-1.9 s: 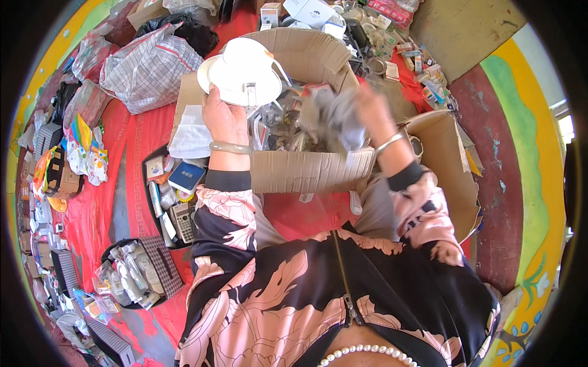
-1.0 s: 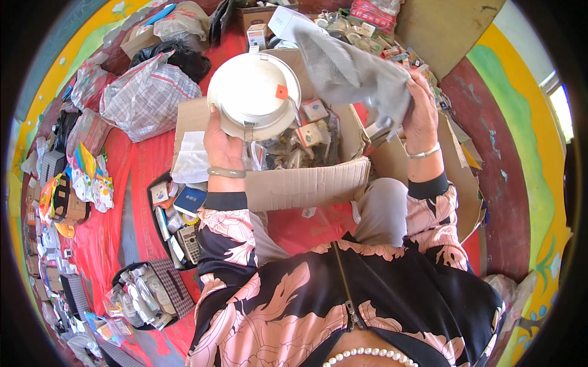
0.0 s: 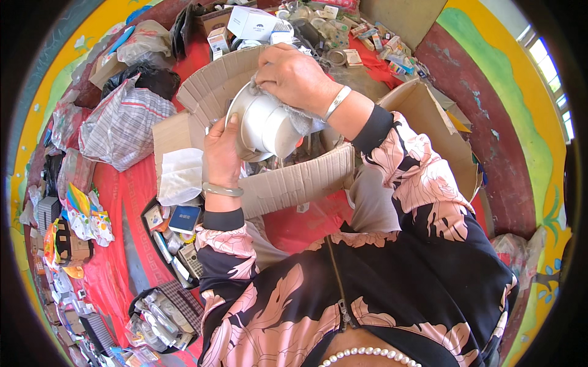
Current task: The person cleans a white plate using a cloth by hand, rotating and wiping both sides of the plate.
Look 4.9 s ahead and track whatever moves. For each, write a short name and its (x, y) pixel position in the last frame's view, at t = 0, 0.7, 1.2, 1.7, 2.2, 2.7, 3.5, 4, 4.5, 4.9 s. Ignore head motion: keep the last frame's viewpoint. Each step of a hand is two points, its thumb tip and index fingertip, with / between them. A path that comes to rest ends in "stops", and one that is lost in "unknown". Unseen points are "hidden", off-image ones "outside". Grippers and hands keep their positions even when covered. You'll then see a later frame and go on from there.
white round plate-like light fixture: (262, 124) (251, 107) (252, 108) (255, 113) (244, 102) (224, 106) (221, 103) (249, 113) (263, 117) (255, 120)
grey cloth: (292, 112) (358, 97) (309, 120) (320, 116) (309, 159) (319, 68) (321, 106) (295, 96) (313, 115) (305, 100)
left hand: (233, 117)/(241, 112) (207, 118)/(214, 106) (212, 118)/(220, 107) (210, 120)/(219, 108) (202, 119)/(209, 107) (190, 129)/(197, 119) (180, 128)/(188, 115) (213, 122)/(220, 115) (232, 121)/(236, 116) (225, 123)/(228, 119)
right hand: (266, 83)/(262, 81) (341, 65)/(339, 59) (299, 83)/(296, 76) (294, 87)/(300, 72) (291, 124)/(293, 120) (320, 44)/(336, 40) (320, 92)/(308, 86) (267, 72)/(263, 58) (285, 84)/(286, 74) (303, 68)/(308, 65)

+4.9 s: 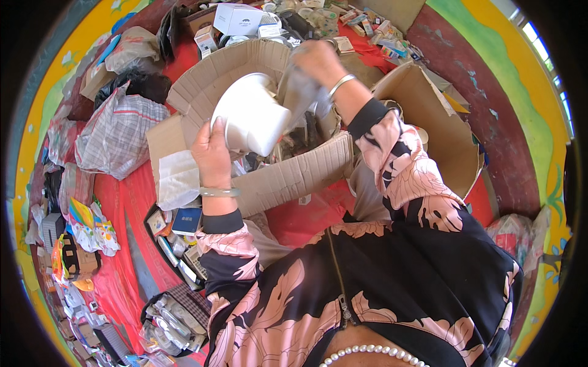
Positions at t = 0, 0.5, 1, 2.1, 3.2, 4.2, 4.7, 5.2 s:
white round plate-like light fixture: (249, 115) (232, 111) (255, 115) (231, 106) (235, 114) (213, 98) (209, 101) (207, 102)
grey cloth: (300, 90) (312, 67) (301, 93) (342, 62) (264, 64) (243, 125) (259, 160) (250, 158)
left hand: (218, 121)/(222, 116) (193, 124)/(199, 116) (218, 123)/(222, 118) (194, 120)/(199, 110) (203, 115)/(213, 104) (181, 125)/(189, 111) (179, 129)/(188, 112) (178, 132)/(186, 115)
right hand: (294, 58)/(300, 54) (300, 46)/(295, 33) (278, 87)/(269, 79) (341, 43)/(338, 37) (277, 51)/(277, 33) (248, 132)/(245, 115) (241, 140)/(231, 128) (243, 146)/(235, 139)

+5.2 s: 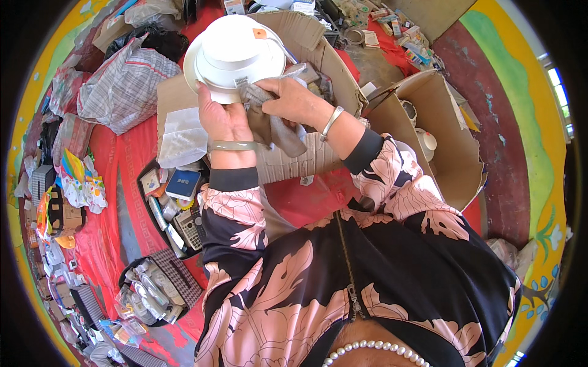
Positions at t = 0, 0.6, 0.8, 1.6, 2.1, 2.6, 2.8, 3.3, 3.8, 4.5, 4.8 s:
white round plate-like light fixture: (235, 58) (226, 55) (230, 53) (221, 59) (238, 56) (233, 57) (227, 51) (266, 51) (296, 68) (277, 69) (269, 73)
grey cloth: (271, 122) (311, 91) (257, 97) (334, 90) (289, 59) (300, 105) (350, 80) (323, 73) (350, 64) (346, 112) (537, 84)
left hand: (197, 82)/(209, 68) (195, 77)/(203, 63) (200, 76)/(212, 61) (186, 84)/(194, 70) (203, 79)/(214, 67) (194, 80)/(204, 70) (188, 78)/(197, 63) (219, 78)/(226, 64) (245, 75)/(253, 64) (233, 75)/(240, 67) (224, 80)/(232, 71)
right hand: (267, 107)/(259, 101) (308, 79)/(296, 70) (258, 99)/(253, 88) (341, 76)/(329, 66) (296, 66)/(289, 48) (313, 94)/(294, 82) (363, 61)/(356, 46) (318, 63)/(322, 43) (339, 61)/(349, 45) (360, 90)/(349, 74) (439, 49)/(442, 31)

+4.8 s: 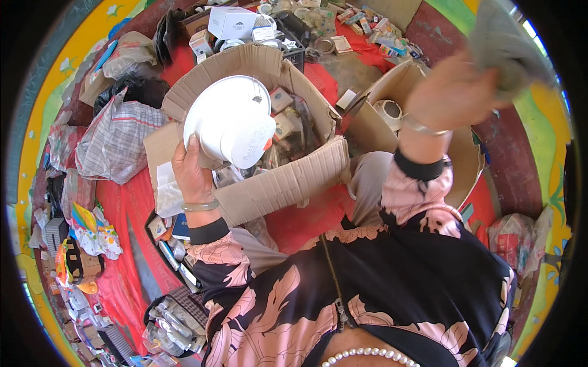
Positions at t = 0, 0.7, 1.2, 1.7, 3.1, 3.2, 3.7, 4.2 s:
white round plate-like light fixture: (230, 121) (219, 123) (249, 140) (256, 139) (239, 108) (241, 110) (239, 115) (257, 121)
grey cloth: (507, 48) (314, 72) (217, 119) (209, 130) (246, 126) (258, 122) (247, 132) (303, 92)
left hand: (190, 139)/(197, 127) (182, 139)/(189, 123) (213, 127)/(218, 118) (225, 127)/(227, 119) (235, 130)/(239, 120) (238, 130)/(240, 120) (216, 132)/(226, 123) (234, 138)/(231, 127)
right hand: (385, 48)/(384, 26) (347, 36)/(333, 15) (243, 110)/(223, 102) (187, 123)/(181, 119) (251, 124)/(247, 96) (263, 103)/(269, 89) (267, 142)/(245, 111) (303, 72)/(301, 73)

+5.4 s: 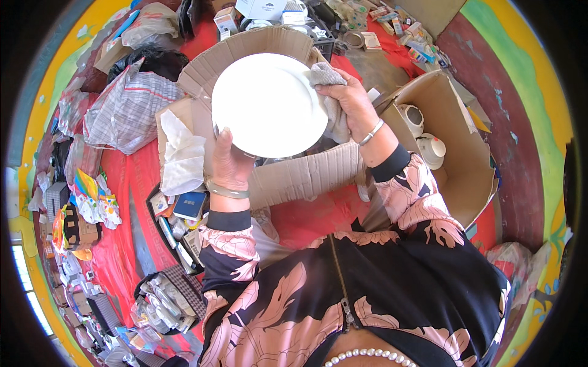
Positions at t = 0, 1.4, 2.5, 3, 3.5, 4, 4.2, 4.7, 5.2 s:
white round plate-like light fixture: (269, 105) (281, 108) (235, 109) (225, 104) (258, 109) (250, 81) (250, 82) (270, 93) (290, 115)
grey cloth: (329, 94) (274, 87) (262, 135) (292, 90) (317, 113) (288, 128) (292, 129) (321, 94) (319, 78)
left hand: (225, 130)/(240, 106) (252, 128)/(251, 103) (196, 126)/(216, 106) (175, 131)/(189, 108) (216, 124)/(223, 102) (259, 117)/(254, 101) (261, 124)/(245, 103) (263, 131)/(246, 102) (279, 133)/(279, 116)
right hand: (318, 88)/(315, 71) (269, 124)/(253, 90) (277, 166)/(242, 151) (295, 101)/(287, 74) (301, 98)/(298, 85) (290, 98)/(287, 90) (286, 102)/(283, 97) (308, 83)/(332, 67) (297, 91)/(296, 59)

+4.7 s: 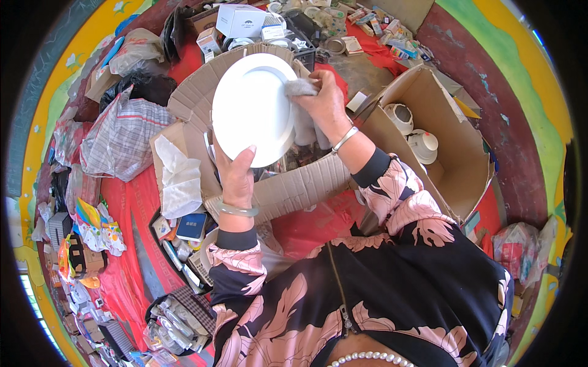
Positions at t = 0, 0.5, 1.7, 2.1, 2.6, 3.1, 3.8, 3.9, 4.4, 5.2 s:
white round plate-like light fixture: (255, 110) (277, 130) (268, 128) (242, 123) (167, 139) (103, 224) (101, 234) (102, 222) (117, 190) (261, 114)
grey cloth: (306, 106) (301, 90) (269, 111) (280, 102) (293, 168) (318, 178) (309, 180) (308, 180) (301, 182) (301, 182)
crumpled white wipe: (176, 163) (176, 163) (176, 163) (176, 163) (176, 163) (176, 163) (167, 151) (170, 138) (235, 91) (243, 100)
left hand: (251, 149)/(234, 121) (268, 148)/(267, 131) (222, 138)/(238, 126) (209, 138)/(224, 124) (138, 173)/(145, 149) (103, 265)/(96, 239) (102, 271)/(99, 245) (102, 263)/(100, 237) (111, 232)/(111, 204) (213, 139)/(231, 118)
right hand: (291, 96)/(313, 77) (281, 105)/(276, 75) (278, 149)/(251, 140) (279, 137)/(266, 120) (307, 152)/(292, 142) (341, 171)/(339, 156) (180, 159)/(174, 156) (182, 132)/(176, 128) (254, 69)/(235, 72) (249, 135)/(236, 110)

